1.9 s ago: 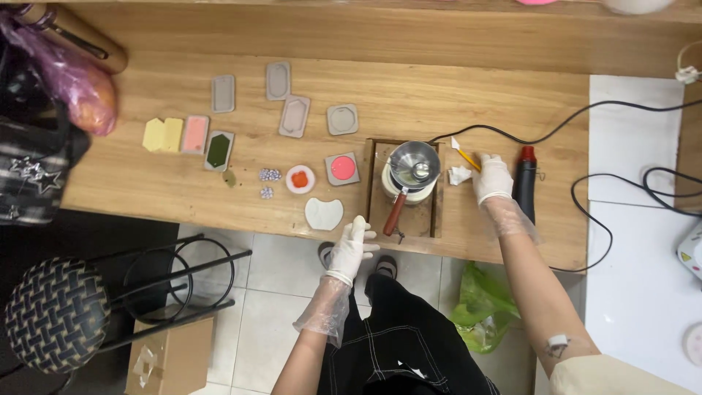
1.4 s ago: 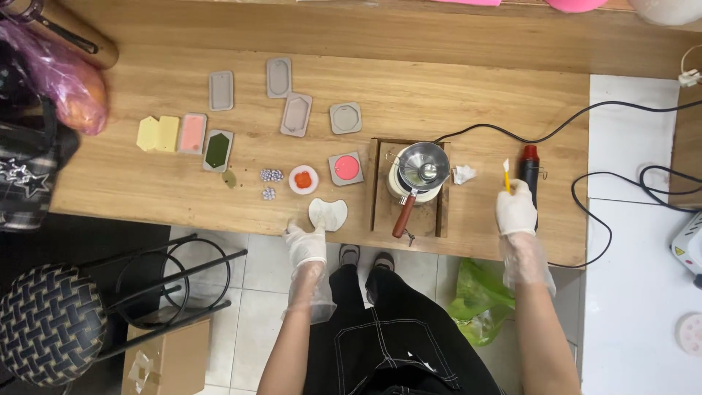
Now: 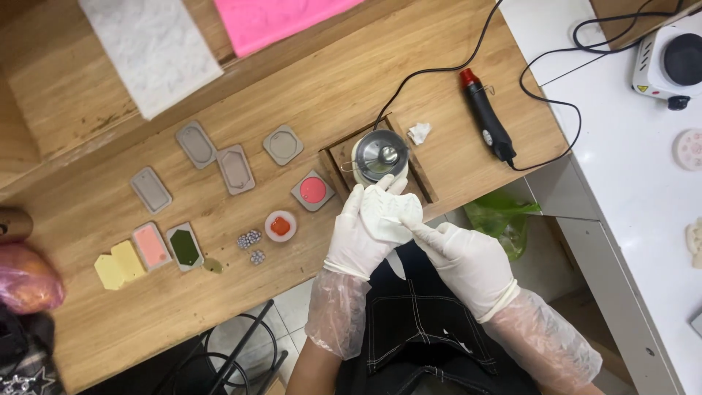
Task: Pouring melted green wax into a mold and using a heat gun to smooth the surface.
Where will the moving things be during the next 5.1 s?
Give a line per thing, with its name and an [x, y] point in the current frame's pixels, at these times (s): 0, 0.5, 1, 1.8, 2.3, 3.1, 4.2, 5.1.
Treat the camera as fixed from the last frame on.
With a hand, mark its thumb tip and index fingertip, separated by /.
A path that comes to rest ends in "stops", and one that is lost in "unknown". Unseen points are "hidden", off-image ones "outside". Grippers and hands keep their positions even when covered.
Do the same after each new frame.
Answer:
white silicone leaf mold: [389, 215] [409, 174] [390, 164] [389, 166] [396, 163] [382, 157] [379, 150] [373, 150]
left hand: [355, 186]/[394, 172] [375, 152]/[410, 144] [361, 148]/[392, 140] [358, 146]/[387, 140] [367, 143]/[398, 141] [364, 148]/[360, 129] [360, 140]/[361, 123] [354, 139]/[352, 123]
right hand: [423, 246]/[402, 217] [442, 191]/[416, 164] [430, 183]/[409, 148] [421, 180]/[402, 146] [417, 172]/[402, 141] [425, 176]/[406, 149] [416, 160]/[401, 138] [421, 168]/[409, 150]

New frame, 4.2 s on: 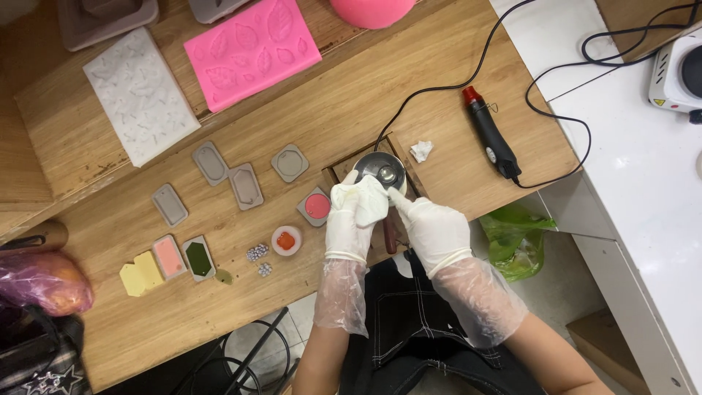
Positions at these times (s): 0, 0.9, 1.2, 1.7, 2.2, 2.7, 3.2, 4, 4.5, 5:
white silicone leaf mold: [370, 201] [364, 200] [348, 201] [316, 228] [313, 245] [349, 283] [475, 217] [483, 166] [485, 158] [485, 158]
yellow sculpting tool with white tips: hidden [394, 201] [459, 182] [439, 185] [427, 184] stops
black heat gun with red nozzle: [490, 133] [490, 133] [490, 133] [490, 133] [490, 133] [504, 129] [558, 143] [622, 172] [597, 164] [592, 162]
left hand: [353, 189]/[356, 170] [347, 188]/[346, 170] [329, 194]/[325, 172] [276, 223]/[297, 196] [270, 239]/[303, 212] [306, 264]/[340, 262] [446, 208]/[456, 202] [467, 171]/[446, 164] [477, 186]/[454, 167] [476, 186]/[456, 165]
right hand: [406, 211]/[391, 190] [411, 218]/[400, 200] [446, 193]/[456, 189] [436, 189]/[441, 182] [436, 195]/[444, 180] [498, 169]/[536, 141] [529, 166]/[518, 173] [615, 244]/[594, 233] [579, 201]/[566, 203] [578, 188]/[565, 193]

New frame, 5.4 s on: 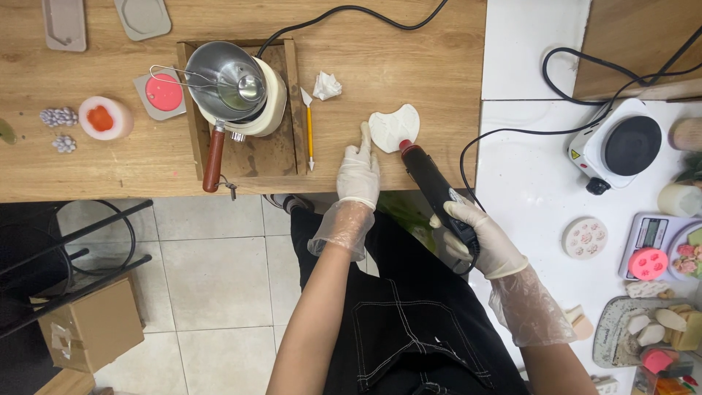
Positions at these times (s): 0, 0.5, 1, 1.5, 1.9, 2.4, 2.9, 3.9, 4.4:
black heat gun with red nozzle: [438, 194] [433, 190] [441, 178] [439, 179] [433, 175] [432, 159] [405, 168] [426, 199] [414, 197]
left hand: [375, 156]/[362, 123] [375, 156]/[362, 123] [375, 156]/[362, 123] [375, 156]/[361, 123] [374, 156]/[360, 124] [374, 157]/[356, 125] stops
right hand: [450, 204]/[442, 204] [446, 195]/[437, 200] [454, 182]/[444, 189] [453, 186]/[445, 193] [449, 178]/[439, 184] [446, 159]/[435, 160] [421, 172]/[410, 173] [438, 208]/[429, 200] [423, 205]/[416, 192]

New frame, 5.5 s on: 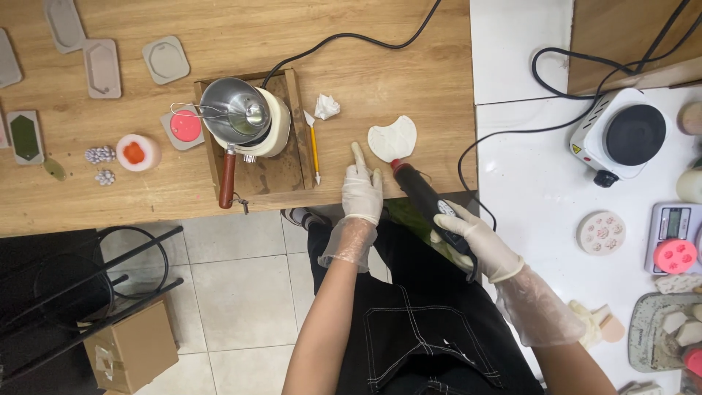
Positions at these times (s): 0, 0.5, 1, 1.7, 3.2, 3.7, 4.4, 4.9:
black heat gun with red nozzle: [430, 208] [440, 176] [413, 181] [485, 158] [468, 64] [472, 75] stops
small steel pot with wooden handle: [234, 112] [234, 112] [234, 112] [234, 112] [237, 98] [326, 170] [375, 163] [386, 138]
metal spoon with wire handle: [230, 113] [230, 113] [230, 113] [230, 113] [230, 113] [295, 134] [383, 163] [403, 139]
left hand: [380, 172]/[351, 143] [381, 174]/[353, 145] [384, 176]/[356, 147] [383, 179]/[353, 157] [224, 162]/[254, 169] [282, 225]/[303, 244] [343, 228]/[353, 240] [375, 208]/[377, 208]
right hand: [440, 218]/[431, 205] [441, 191]/[445, 176] [429, 200]/[421, 185] [506, 204]/[496, 167] [428, 126]/[458, 74] [269, 171]/[262, 144] [389, 156]/[392, 125] [421, 124]/[422, 117]

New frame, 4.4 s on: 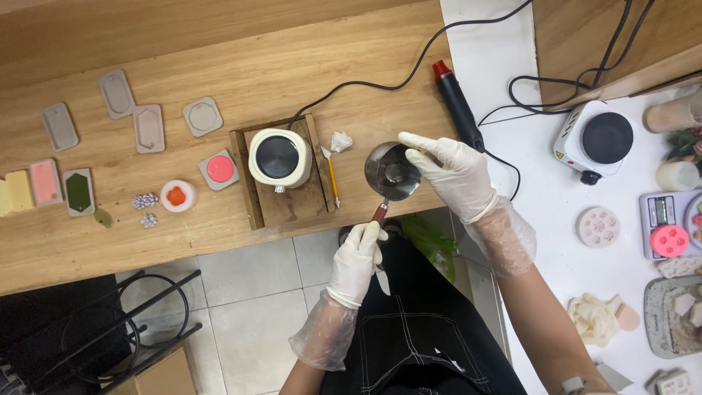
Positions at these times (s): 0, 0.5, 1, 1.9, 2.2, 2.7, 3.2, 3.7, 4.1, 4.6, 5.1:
small steel pot with wooden handle: [392, 171] [399, 149] [396, 145] [365, 152] [359, 155] [357, 161] stops
metal spoon with wire handle: [397, 172] [410, 151] [405, 149] [409, 145] [414, 147] [416, 146] [417, 145] [417, 145] [417, 143] [422, 127] [413, 131]
left hand: [375, 227]/[384, 238] [399, 206]/[399, 209] [399, 198]/[403, 201] [375, 199]/[383, 204] [370, 203]/[378, 208] [368, 209]/[377, 213] stops
right hand: [409, 156]/[409, 131] [429, 130]/[429, 124] [444, 122]/[435, 126] [445, 116]/[437, 122] [449, 122]/[444, 127] [449, 123]/[444, 127] [447, 124]/[443, 128] [444, 126]/[440, 128] [446, 121]/[441, 124] [458, 103]/[450, 109] [443, 107]/[438, 112]

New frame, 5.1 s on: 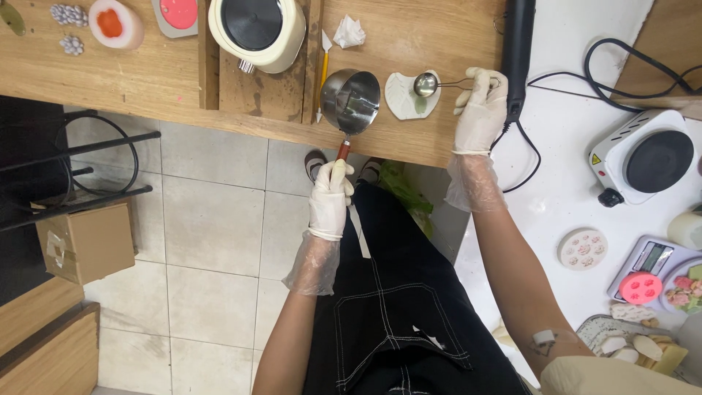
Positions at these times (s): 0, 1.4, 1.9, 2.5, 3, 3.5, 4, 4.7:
small steel pot with wooden handle: [350, 101] [353, 101] [380, 94] [380, 92] [346, 89] [350, 93] [350, 95] [370, 93]
metal spoon with wire handle: [438, 84] [448, 78] [408, 88] [402, 97] [425, 86] [411, 85] [402, 84] [383, 103]
left hand: [341, 163]/[351, 171] [344, 163]/[354, 172] [364, 159]/[373, 165] [373, 160]/[374, 160] [346, 157]/[352, 160] [348, 161]/[353, 163] [347, 162]/[353, 164] [363, 161]/[365, 161]
right hand: [484, 71]/[475, 75] [508, 69]/[494, 70] [442, 84]/[435, 80] [435, 80]/[427, 84] [477, 72]/[463, 76] [437, 76]/[432, 75] [411, 93]/[411, 86] [395, 91]/[396, 82]

